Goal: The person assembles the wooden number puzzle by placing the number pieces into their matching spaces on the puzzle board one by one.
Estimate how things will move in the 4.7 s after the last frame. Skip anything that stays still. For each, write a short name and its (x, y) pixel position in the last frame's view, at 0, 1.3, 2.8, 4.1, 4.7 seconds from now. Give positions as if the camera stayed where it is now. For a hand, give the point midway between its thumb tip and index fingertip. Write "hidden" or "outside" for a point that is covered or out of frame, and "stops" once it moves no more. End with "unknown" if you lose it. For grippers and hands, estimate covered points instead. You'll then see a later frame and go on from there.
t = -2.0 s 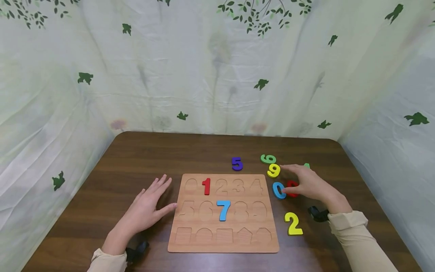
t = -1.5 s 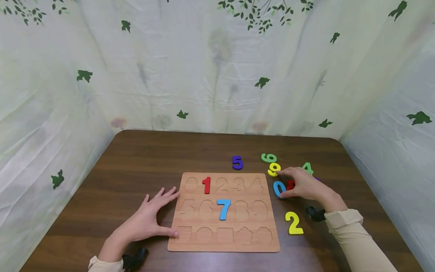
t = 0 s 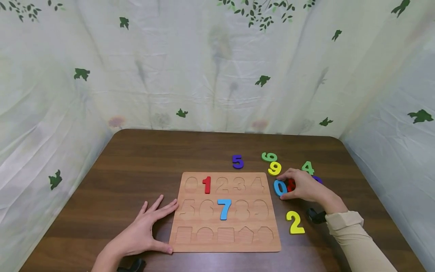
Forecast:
blue number 0 piece: (280, 188) (263, 174) (209, 175) (193, 184) (191, 185)
left hand: (172, 224) (170, 203) (174, 203) stops
right hand: (271, 189) (255, 175) (201, 177) (185, 186) (182, 186)

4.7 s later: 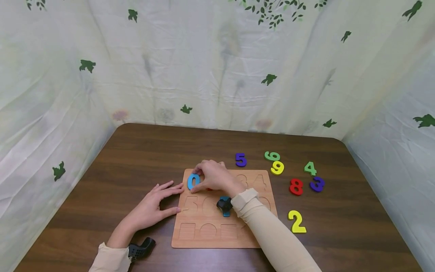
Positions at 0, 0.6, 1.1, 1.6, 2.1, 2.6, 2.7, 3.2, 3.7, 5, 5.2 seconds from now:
right hand: (186, 182) (186, 181) (185, 181) (193, 176) (213, 172) (245, 177) (250, 178) (269, 193) (275, 203) (287, 220) (287, 220)

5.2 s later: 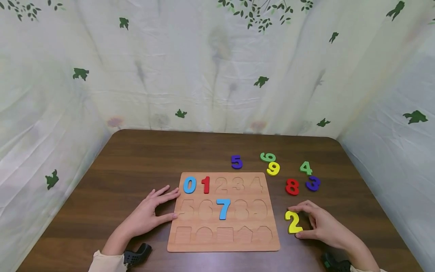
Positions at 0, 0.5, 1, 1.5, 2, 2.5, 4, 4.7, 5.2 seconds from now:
yellow number 2 piece: (294, 222) (291, 218) (272, 199) (250, 183) (236, 180) (227, 179) (221, 184) stops
right hand: (283, 221) (281, 217) (265, 200) (243, 185) (230, 183) (219, 181) (214, 185) (214, 185) (218, 182)

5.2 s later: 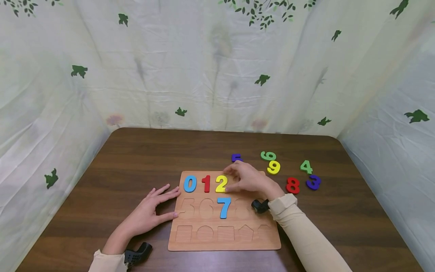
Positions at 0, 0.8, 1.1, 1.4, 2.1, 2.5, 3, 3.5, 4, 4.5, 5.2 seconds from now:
purple number 3 piece: (313, 182) (313, 182) (313, 182) (313, 182) (313, 182) (314, 181) (314, 181) (314, 181) (313, 181) (314, 181) (304, 177)
right hand: (218, 181) (252, 170) (268, 170) (282, 172) (304, 178) (306, 182) (307, 183) (306, 183) (307, 184) (307, 184) (295, 179)

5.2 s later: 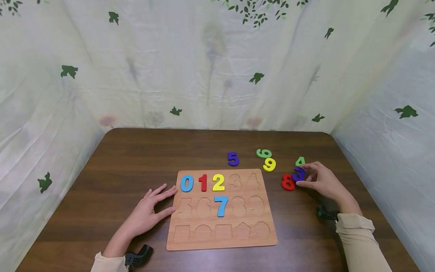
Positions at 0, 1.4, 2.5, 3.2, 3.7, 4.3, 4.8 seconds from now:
purple number 3 piece: (299, 175) (246, 176) (235, 181) stops
right hand: (290, 176) (239, 177) (228, 181) (228, 181) (227, 183) (227, 182) (244, 174)

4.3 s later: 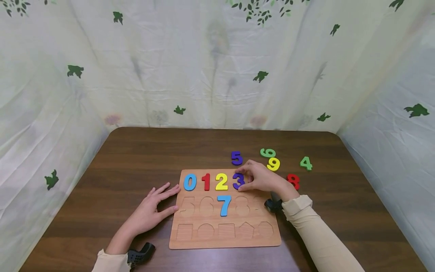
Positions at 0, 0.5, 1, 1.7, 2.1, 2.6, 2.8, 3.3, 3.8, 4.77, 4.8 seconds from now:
green number 4 piece: (306, 163) (306, 163) (306, 163) (306, 163) (306, 163) (306, 163) (306, 164) (306, 164) (305, 164) (294, 166) (293, 166)
right hand: (230, 182) (248, 173) (274, 164) (295, 161) (298, 163) (298, 164) (298, 164) (298, 164) (299, 165) (288, 167) (287, 167)

